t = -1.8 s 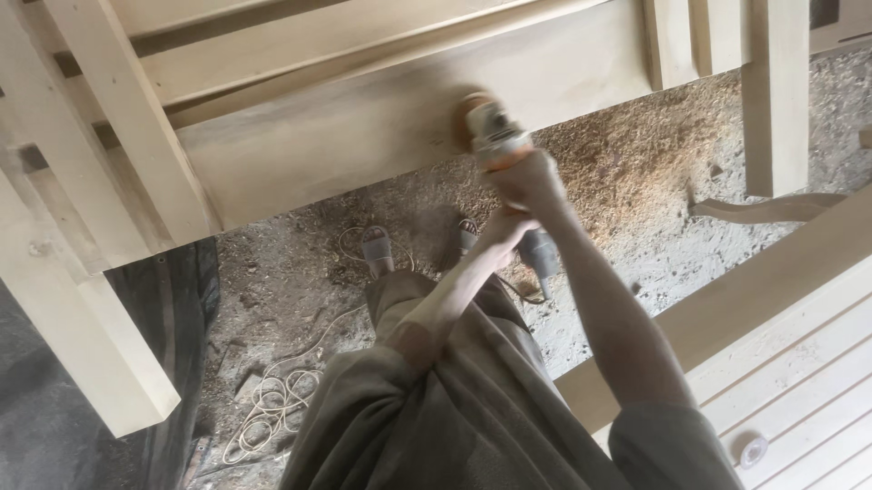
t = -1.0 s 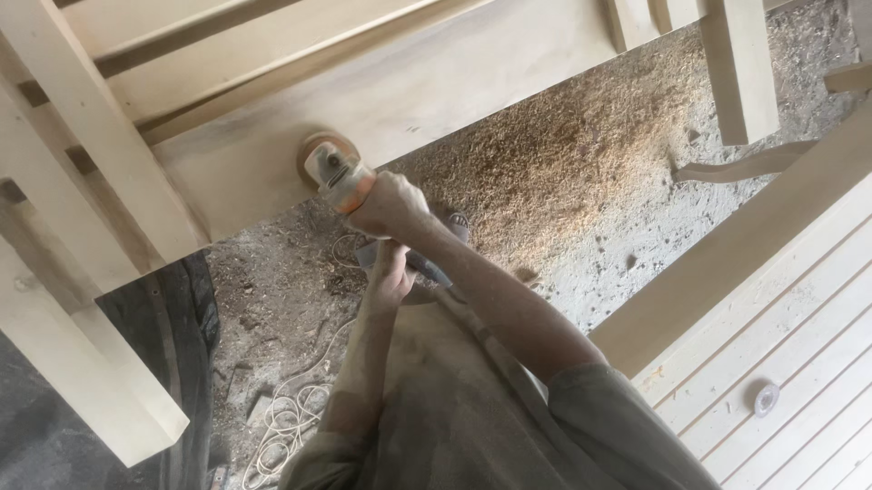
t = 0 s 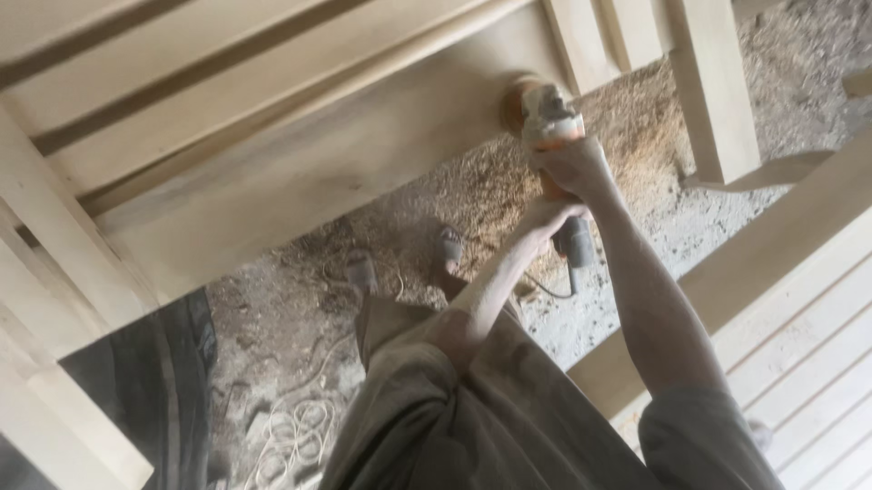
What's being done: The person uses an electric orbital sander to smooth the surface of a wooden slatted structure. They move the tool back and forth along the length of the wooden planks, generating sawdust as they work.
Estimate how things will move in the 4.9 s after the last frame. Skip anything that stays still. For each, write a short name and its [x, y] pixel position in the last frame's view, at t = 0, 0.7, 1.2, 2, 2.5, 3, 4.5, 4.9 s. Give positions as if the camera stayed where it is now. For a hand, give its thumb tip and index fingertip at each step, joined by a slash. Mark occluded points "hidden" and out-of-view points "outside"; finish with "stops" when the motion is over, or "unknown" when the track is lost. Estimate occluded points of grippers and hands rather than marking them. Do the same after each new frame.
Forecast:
orange and grey electric sander: [555, 146] [405, 168] [499, 149] [404, 184] [386, 192] [543, 137] [422, 176] [437, 166]
left hand: [585, 212]/[579, 209] [457, 217]/[455, 207] [542, 217]/[538, 211] [458, 235]/[456, 226] [450, 234]/[450, 229] [581, 203]/[576, 196] [485, 217]/[483, 208] [491, 221]/[488, 213]
right hand: [534, 159]/[552, 154] [385, 186]/[408, 182] [481, 171]/[493, 156] [389, 199]/[409, 199] [379, 207]/[397, 207] [519, 154]/[537, 144] [416, 190]/[436, 181] [423, 186]/[444, 183]

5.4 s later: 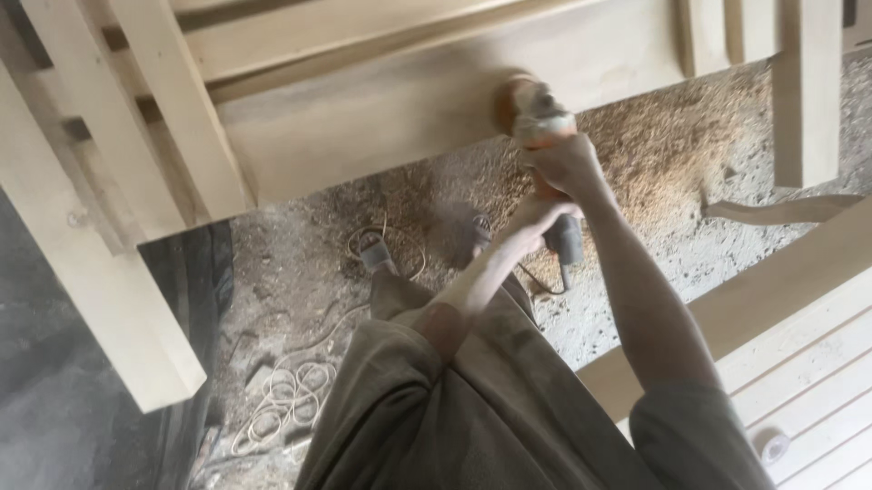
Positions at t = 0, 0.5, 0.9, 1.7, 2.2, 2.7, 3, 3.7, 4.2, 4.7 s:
orange and grey electric sander: [548, 142] [476, 155] [539, 146] [534, 141] [467, 157] [568, 130] [501, 133] [535, 111] [624, 144] [498, 102]
left hand: [580, 215]/[574, 208] [527, 212]/[524, 206] [569, 214]/[563, 208] [565, 209]/[561, 203] [512, 208]/[511, 198] [585, 208]/[580, 201] [535, 205]/[528, 197] [585, 170]/[562, 161] [658, 204]/[649, 194] [550, 172]/[537, 169]
right hand: [523, 159]/[539, 163] [483, 197]/[475, 180] [521, 164]/[537, 163] [515, 162]/[532, 161] [455, 173]/[478, 170] [544, 147]/[560, 140] [485, 150]/[498, 152] [523, 124]/[531, 127] [605, 157]/[618, 153] [478, 120]/[491, 110]

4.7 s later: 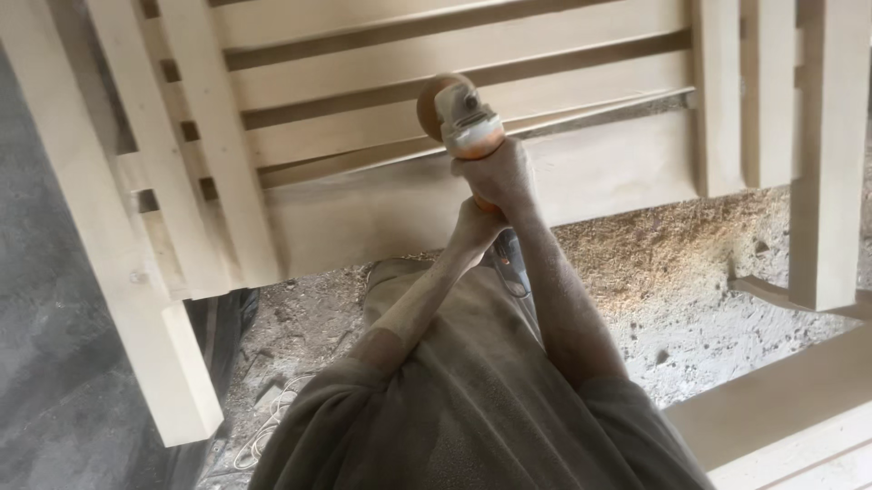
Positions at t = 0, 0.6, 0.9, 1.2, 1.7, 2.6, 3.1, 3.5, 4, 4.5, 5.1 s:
orange and grey electric sander: [478, 150] [487, 159] [518, 173] [511, 182] [491, 208] [592, 195] [639, 176] [637, 178] [538, 196] [520, 212] [620, 198]
left hand: [524, 217]/[515, 213] [530, 222]/[528, 221] [563, 230]/[558, 230] [557, 237]/[553, 239] [544, 253]/[543, 248] [638, 247]/[631, 244] [683, 228]/[674, 227] [670, 231]/[663, 230] [583, 252]/[578, 250] [569, 261]/[566, 255] [648, 263]/[639, 261]
right hand: [455, 166]/[471, 156] [466, 173]/[485, 174] [495, 182]/[519, 181] [485, 195]/[508, 197] [465, 217]/[481, 205] [574, 208]/[590, 205] [616, 192]/[630, 194] [613, 194]/[629, 189] [513, 200]/[533, 206] [495, 215]/[513, 210] [595, 214]/[610, 212]

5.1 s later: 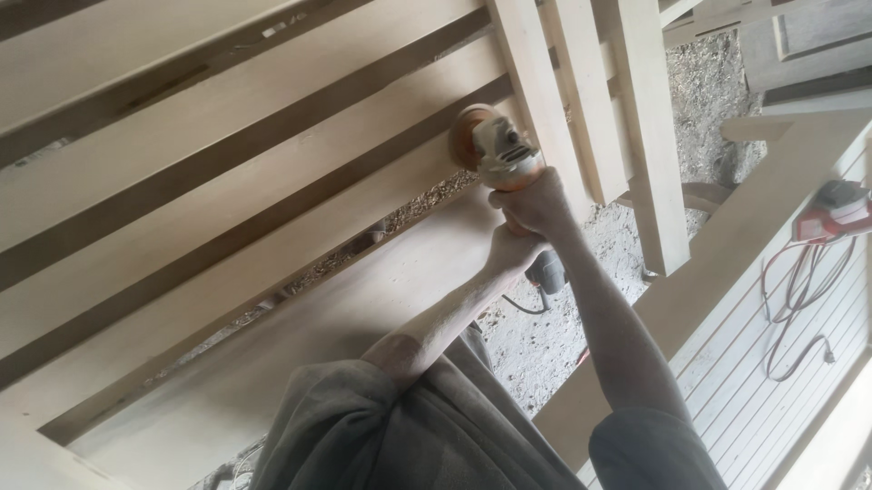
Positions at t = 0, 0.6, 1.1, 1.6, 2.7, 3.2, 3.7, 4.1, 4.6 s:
orange and grey electric sander: [516, 180] [481, 183] [408, 199] [466, 185] [465, 178] [476, 181] [491, 165] [489, 170] [451, 173]
left hand: [550, 241]/[542, 238] [523, 241]/[516, 237] [466, 239]/[463, 229] [516, 236]/[511, 230] [514, 227]/[510, 224] [520, 230]/[515, 225] [540, 226]/[532, 221] [531, 231]/[522, 223] [496, 227]/[492, 221]
right hand: [495, 202]/[510, 195] [454, 201]/[475, 194] [378, 209]/[398, 202] [447, 201]/[466, 196] [449, 189]/[466, 191] [457, 191]/[475, 190] [476, 186]/[493, 189] [474, 189]/[491, 185] [434, 190]/[450, 188]

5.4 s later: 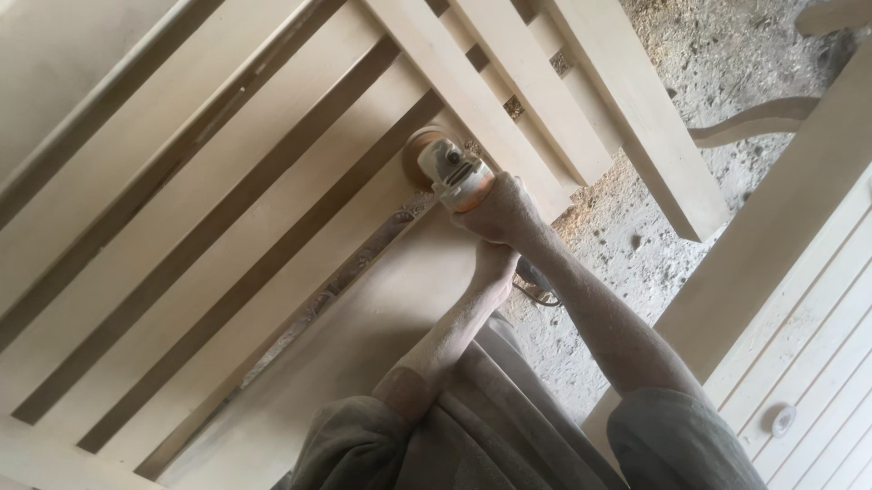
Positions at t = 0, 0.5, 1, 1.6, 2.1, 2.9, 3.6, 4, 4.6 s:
orange and grey electric sander: [473, 196] [453, 204] [453, 192] [445, 190] [452, 185] [442, 195] [455, 193] [423, 214] [435, 210]
left hand: [525, 234]/[519, 225] [508, 233]/[506, 224] [506, 237]/[505, 226] [502, 230]/[497, 220] [506, 227]/[503, 215] [502, 233]/[499, 223] [506, 240]/[505, 230] [475, 260]/[469, 241] [477, 263]/[473, 248]
right hand: [452, 213]/[469, 198] [440, 204]/[461, 203] [444, 206]/[465, 206] [441, 205]/[457, 197] [440, 195]/[463, 199] [432, 203]/[457, 206] [445, 208]/[460, 204] [420, 231]/[431, 213] [433, 224]/[445, 215]

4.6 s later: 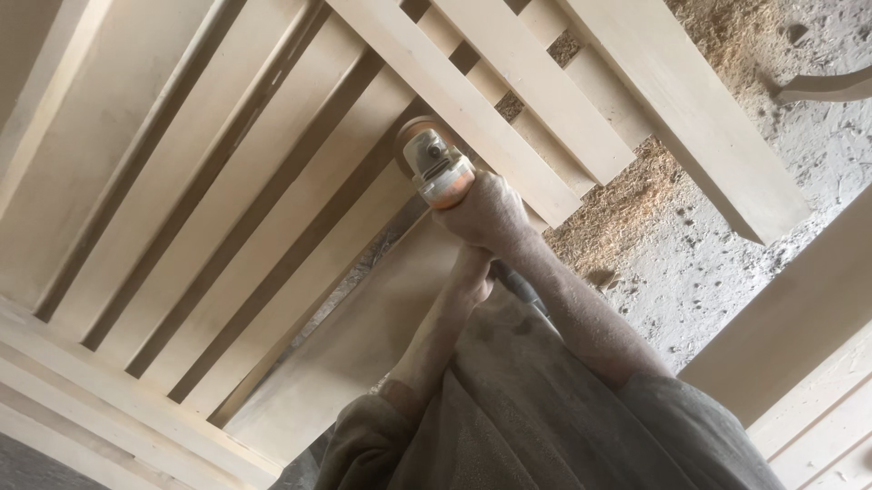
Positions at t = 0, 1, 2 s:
orange and grey electric sander: [450, 192] [428, 209] [483, 157]
left hand: [509, 239]/[507, 222] [484, 240]/[485, 224] [437, 327]/[449, 301]
right hand: [440, 209]/[455, 197] [421, 217]/[441, 213] [472, 185]/[493, 170]

